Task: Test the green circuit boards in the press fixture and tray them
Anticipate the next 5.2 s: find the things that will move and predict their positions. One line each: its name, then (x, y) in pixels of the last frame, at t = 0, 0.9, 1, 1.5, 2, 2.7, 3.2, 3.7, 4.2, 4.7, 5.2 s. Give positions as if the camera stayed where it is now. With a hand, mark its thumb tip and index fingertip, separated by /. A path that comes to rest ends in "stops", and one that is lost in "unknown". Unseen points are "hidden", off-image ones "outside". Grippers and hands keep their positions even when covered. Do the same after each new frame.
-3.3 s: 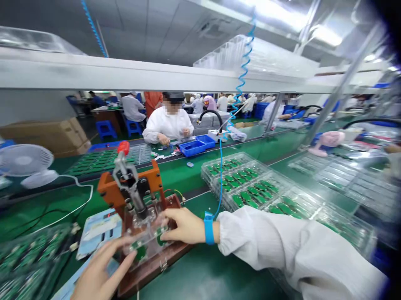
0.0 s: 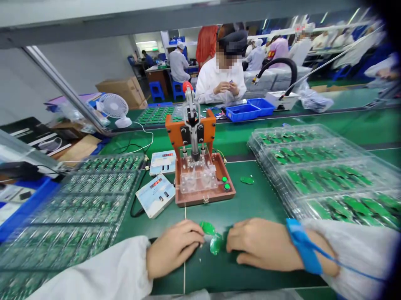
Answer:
red-handled press lever: (187, 87) (187, 87) (187, 87) (187, 87) (187, 87) (187, 87) (187, 80) (189, 131) (196, 148) (198, 150) (198, 151)
green oval circuit board: (207, 227) (197, 224) (197, 223) (188, 189) (190, 182) stops
green oval circuit board: (216, 243) (215, 238) (215, 238) (211, 186) (206, 181) stops
left hand: (198, 242)/(207, 247) (197, 234)/(199, 224) (196, 233)/(200, 224) (187, 194)/(190, 189) (189, 188)/(192, 185) (161, 173)/(165, 170) (142, 169)/(146, 170) (144, 170)/(148, 170) (145, 171)/(149, 171) (168, 194)/(166, 168) (169, 196)/(168, 168)
right hand: (237, 260)/(230, 258) (219, 251)/(211, 237) (219, 251)/(211, 239) (213, 193)/(209, 183) (207, 187)/(203, 180) (225, 152)/(218, 151) (189, 64)/(179, 71) (200, 140)/(166, 112) (198, 170)/(186, 159) (195, 177)/(193, 158) (194, 177)/(193, 157)

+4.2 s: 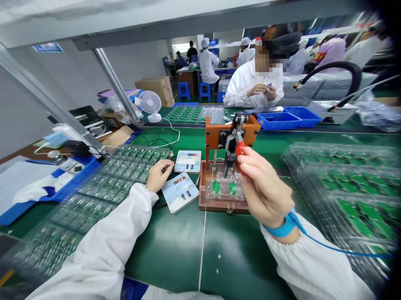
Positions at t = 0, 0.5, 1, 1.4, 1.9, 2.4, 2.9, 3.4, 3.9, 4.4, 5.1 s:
left hand: (172, 166)/(175, 167) (189, 193)/(190, 167) (191, 195)/(192, 168) (185, 197)/(187, 168) (183, 198)/(187, 168) (168, 159)/(168, 156) (165, 157)/(160, 158) (157, 150)/(151, 153) (156, 157)/(151, 157) (157, 152)/(152, 156) (147, 152)/(142, 155)
right hand: (238, 179)/(241, 167) (232, 185)/(245, 167) (231, 185)/(247, 167) (231, 185)/(247, 166) (230, 186)/(246, 167) stops

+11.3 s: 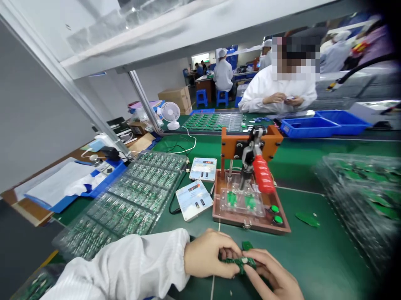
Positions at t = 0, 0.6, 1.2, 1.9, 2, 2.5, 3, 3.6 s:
red-handled press lever: (263, 174) (263, 174) (263, 174) (265, 87) (256, 102) stops
left hand: (239, 275)/(245, 264) (228, 256)/(236, 241) (219, 249)/(208, 252) (223, 257)/(210, 259) (224, 258)/(211, 261) (225, 254)/(208, 260) (229, 267)/(211, 269) (220, 228)/(215, 235)
right hand: (245, 265)/(242, 256) (272, 268)/(258, 257) (265, 203)/(277, 172) (263, 68)/(244, 81) (258, 85)/(245, 95) (277, 173)/(274, 163) (267, 195)/(261, 181) (261, 199)/(255, 185)

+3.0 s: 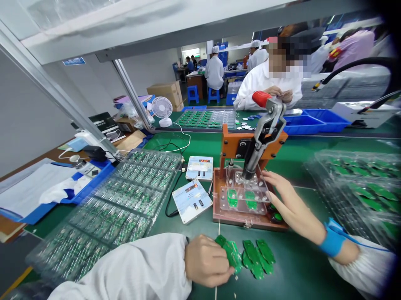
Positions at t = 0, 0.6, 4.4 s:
left hand: (232, 269)/(214, 273) (224, 232)/(218, 239) (214, 275)/(221, 263)
right hand: (268, 194)/(261, 179) (262, 197)/(255, 184) outside

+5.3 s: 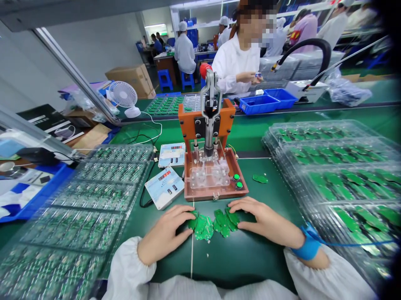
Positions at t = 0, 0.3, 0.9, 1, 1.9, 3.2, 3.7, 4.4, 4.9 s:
red-handled press lever: (206, 70) (206, 70) (206, 70) (206, 70) (206, 70) (210, 139) stops
green oval circuit board: (193, 220) (197, 183) (201, 178) stops
green oval circuit board: (232, 217) (224, 181) (217, 178) (217, 178) (214, 178) (214, 178) (214, 178) (214, 178) hidden
left hand: (189, 230)/(196, 224) (196, 191)/(198, 184) (200, 183)/(203, 178) (200, 183)/(203, 179) (216, 217)/(223, 212) (218, 219)/(223, 215) (182, 178)/(184, 175) (175, 190)/(177, 161) (169, 191)/(170, 161)
right hand: (236, 225)/(231, 216) (226, 189)/(223, 179) (218, 183)/(213, 175) (217, 184)/(213, 175) (247, 129)/(243, 122) (218, 166)/(201, 154) (217, 170)/(206, 154) (216, 171)/(208, 152) (214, 172)/(209, 154)

